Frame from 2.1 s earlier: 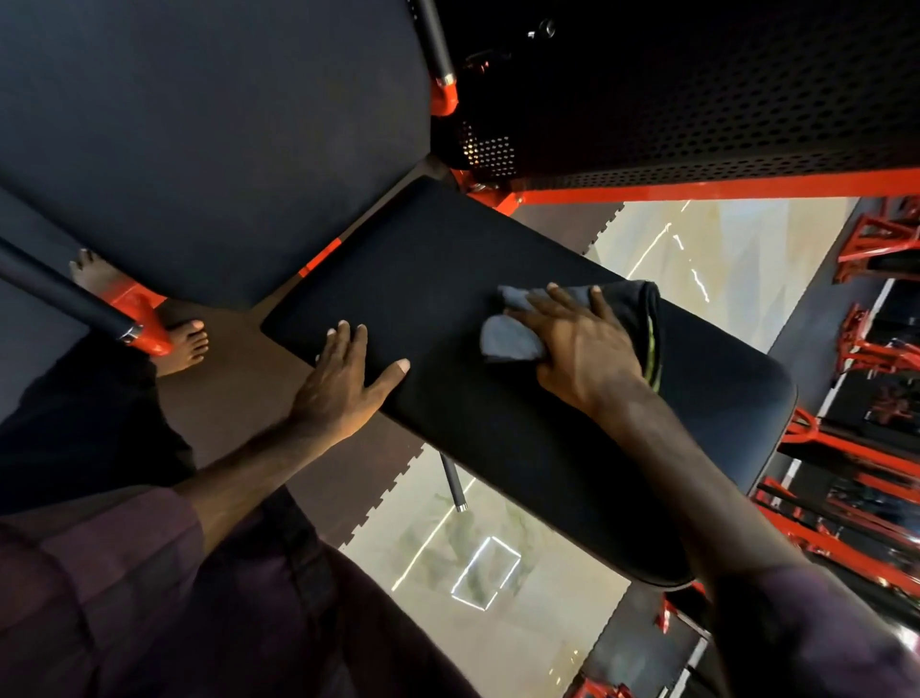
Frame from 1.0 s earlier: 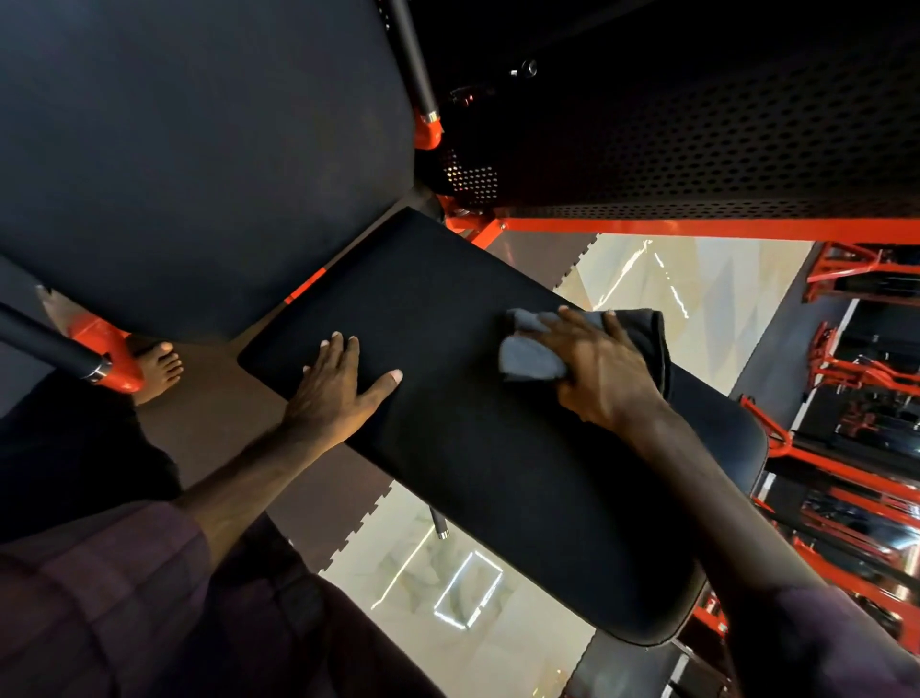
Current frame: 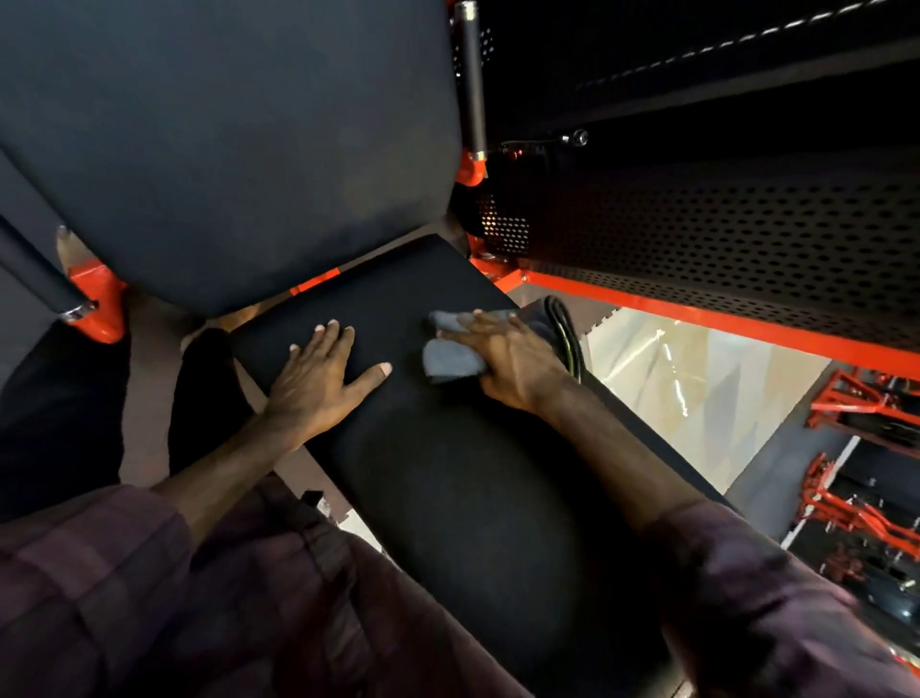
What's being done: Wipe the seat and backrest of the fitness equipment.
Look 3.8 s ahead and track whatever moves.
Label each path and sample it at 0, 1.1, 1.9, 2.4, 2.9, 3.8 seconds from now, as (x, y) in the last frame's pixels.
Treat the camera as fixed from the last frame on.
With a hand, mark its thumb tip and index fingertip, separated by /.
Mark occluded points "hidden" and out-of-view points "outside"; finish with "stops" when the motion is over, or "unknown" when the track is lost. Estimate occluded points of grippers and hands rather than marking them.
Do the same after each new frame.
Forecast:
grey cleaning cloth with black and lime trim: (506, 340) (473, 330) (425, 354) (389, 409) (385, 409) (385, 344)
left hand: (385, 365)/(346, 326) (352, 372)/(321, 336) (320, 380)/(296, 343) (304, 372)/(286, 339) (294, 358)/(276, 332) (274, 356)/(255, 333)
right hand: (480, 376)/(445, 326) (444, 357)/(418, 307) (402, 390)/(369, 335) (371, 458)/(324, 409) (370, 453)/(318, 403) (357, 379)/(328, 343)

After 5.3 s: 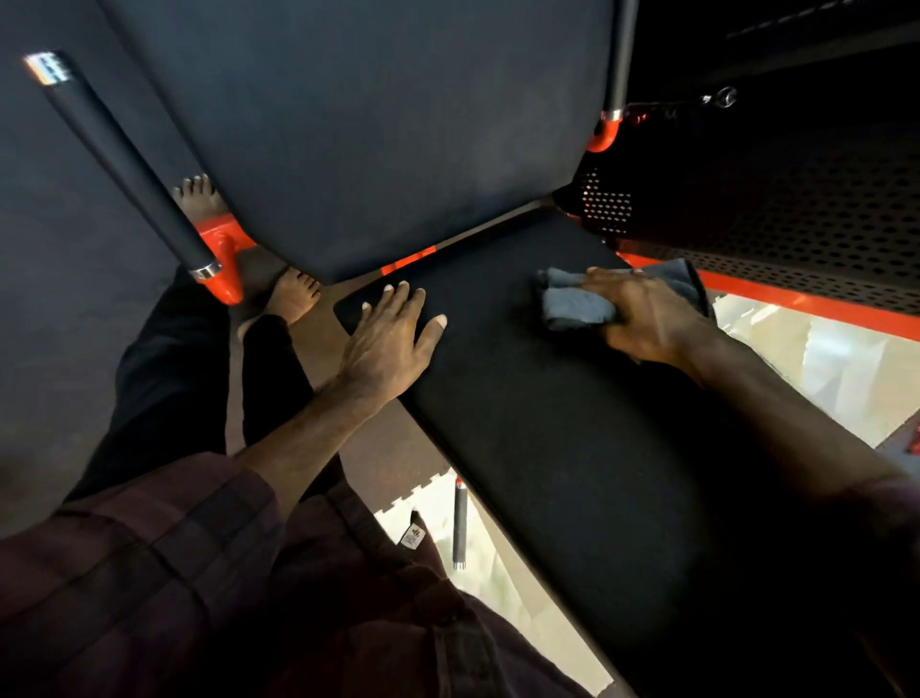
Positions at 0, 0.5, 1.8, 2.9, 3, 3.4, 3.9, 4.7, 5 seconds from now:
grey cleaning cloth with black and lime trim: (622, 294) (603, 259) (474, 278) (451, 304) (431, 292) (420, 280) (444, 265) (546, 226) (563, 227)
left hand: (438, 318)/(415, 290) (436, 316)/(414, 288) (394, 320)/(373, 300) (349, 331)/(341, 304) (346, 334)/(339, 307) (337, 345)/(337, 313) (355, 332)/(349, 302) (401, 316)/(384, 290) (404, 313)/(390, 286)
right hand: (591, 326)/(566, 283) (563, 281)/(551, 244) (447, 312)/(423, 279) (430, 334)/(403, 304) (403, 330)/(388, 300) (384, 315)/(378, 289) (407, 302)/(402, 272) (507, 249)/(511, 227) (525, 253)/(529, 228)

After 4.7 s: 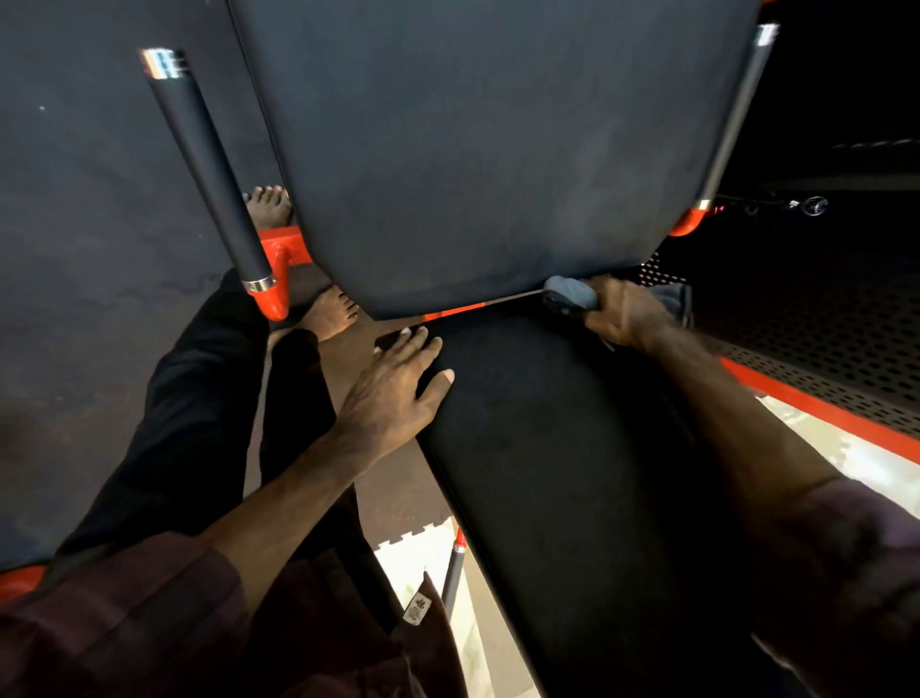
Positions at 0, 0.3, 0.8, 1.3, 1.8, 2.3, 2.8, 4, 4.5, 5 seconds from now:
grey cleaning cloth with black and lime trim: (615, 302) (636, 307) (676, 315) (850, 477) outside outside outside (385, 367) (507, 336) (634, 305)
left hand: (447, 368)/(433, 335) (451, 367)/(440, 333) (469, 378)/(458, 340) (629, 446)/(626, 397) outside outside outside (587, 204)/(625, 214) (591, 202)/(629, 213) (591, 192)/(625, 209)
right hand: (570, 318)/(576, 296) (590, 327)/(596, 300) (645, 322)/(646, 311) (802, 478)/(798, 462) outside outside outside (401, 376)/(404, 400) unknown

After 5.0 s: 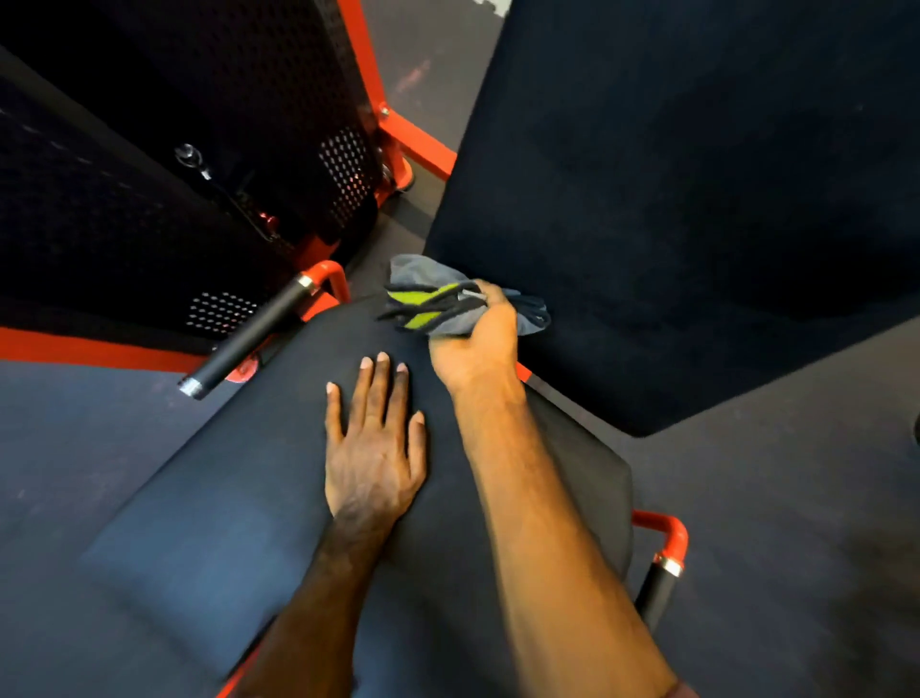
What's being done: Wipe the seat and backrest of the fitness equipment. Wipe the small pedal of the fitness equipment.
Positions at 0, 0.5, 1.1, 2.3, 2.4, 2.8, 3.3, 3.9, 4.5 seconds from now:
grey cleaning cloth with black and lime trim: (454, 301) (501, 368) outside hidden hidden hidden hidden outside outside
left hand: (410, 414)/(391, 370) (411, 419)/(392, 372) outside unknown
right hand: (474, 309)/(473, 292) (486, 376)/(452, 323) outside unknown

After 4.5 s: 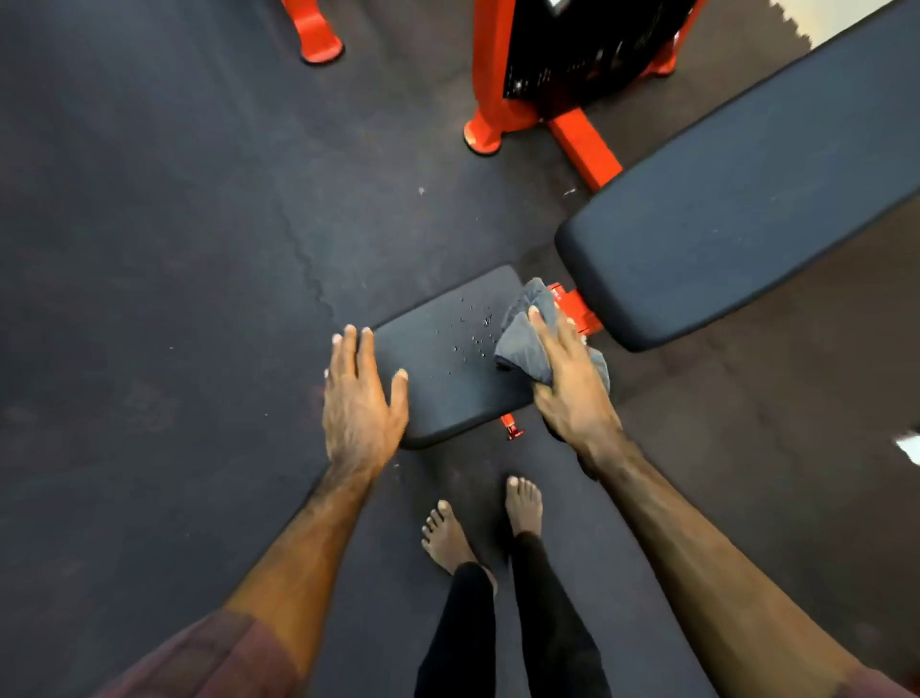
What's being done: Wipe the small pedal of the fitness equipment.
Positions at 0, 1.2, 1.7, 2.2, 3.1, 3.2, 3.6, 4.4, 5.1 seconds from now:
grey cleaning cloth with black and lime trim: (545, 344) (540, 309) (521, 282) (496, 283) (455, 314) (493, 329) (517, 368) (499, 393) (481, 377)
left hand: (398, 375)/(362, 335) (385, 358)/(363, 330) (386, 356)/(363, 329) (386, 357)/(363, 329) (385, 359)/(364, 329) (385, 358)/(364, 329) (386, 357)/(365, 328) (386, 357)/(365, 328) (373, 379)/(350, 353)
right hand: (549, 387)/(538, 311) (536, 341)/(533, 285) (507, 313)/(503, 258) (486, 326)/(466, 264) (468, 363)/(426, 307) (499, 372)/(452, 317) (516, 417)/(478, 356) (496, 445)/(463, 375) (465, 428)/(440, 362)

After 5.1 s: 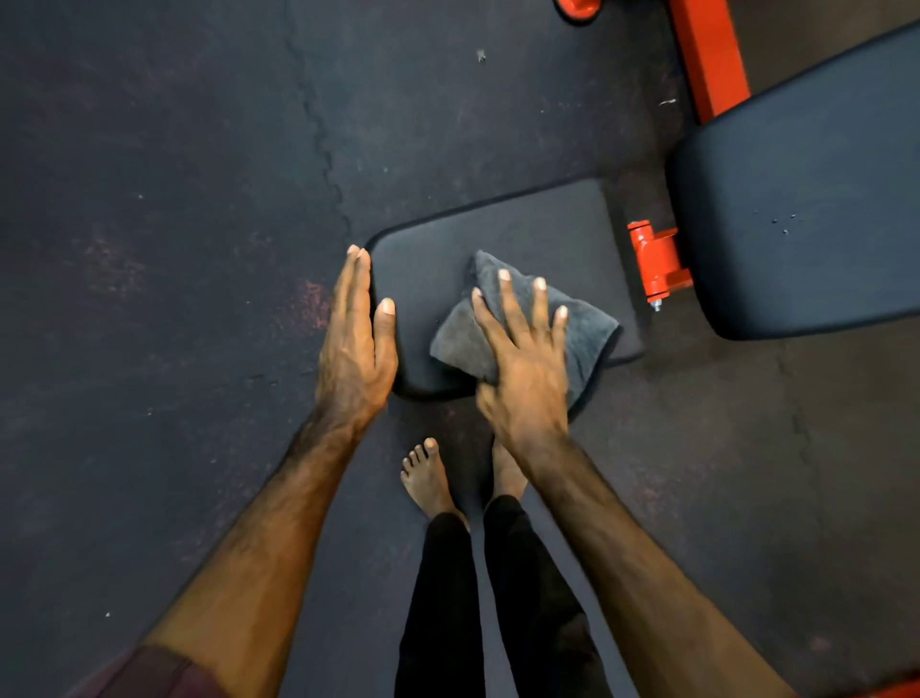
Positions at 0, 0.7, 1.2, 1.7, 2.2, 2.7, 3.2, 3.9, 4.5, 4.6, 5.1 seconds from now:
grey cleaning cloth with black and lime trim: (525, 332) (506, 354) (477, 304) (436, 249) (428, 218) (565, 362) (625, 314) (512, 202) (367, 314) (380, 332) (580, 356)
left hand: (380, 304)/(355, 260) (353, 340)/(353, 303) (363, 361)/(358, 321) (364, 354)/(358, 316) (372, 335)/(356, 294) (403, 304)/(361, 261) (397, 297)/(361, 258) (383, 298)/(351, 270) (347, 425)/(341, 405) (336, 454)/(333, 428) (351, 404)/(347, 371)
right hand: (488, 393)/(474, 300) (495, 415)/(454, 329) (465, 360)/(422, 269) (412, 300)/(389, 214) (423, 273)/(383, 195) (522, 401)/(553, 316) (605, 286)/(644, 266) (460, 204)/(486, 193) (377, 381)/(358, 352) (404, 411)/(378, 393) (621, 418)/(617, 402)

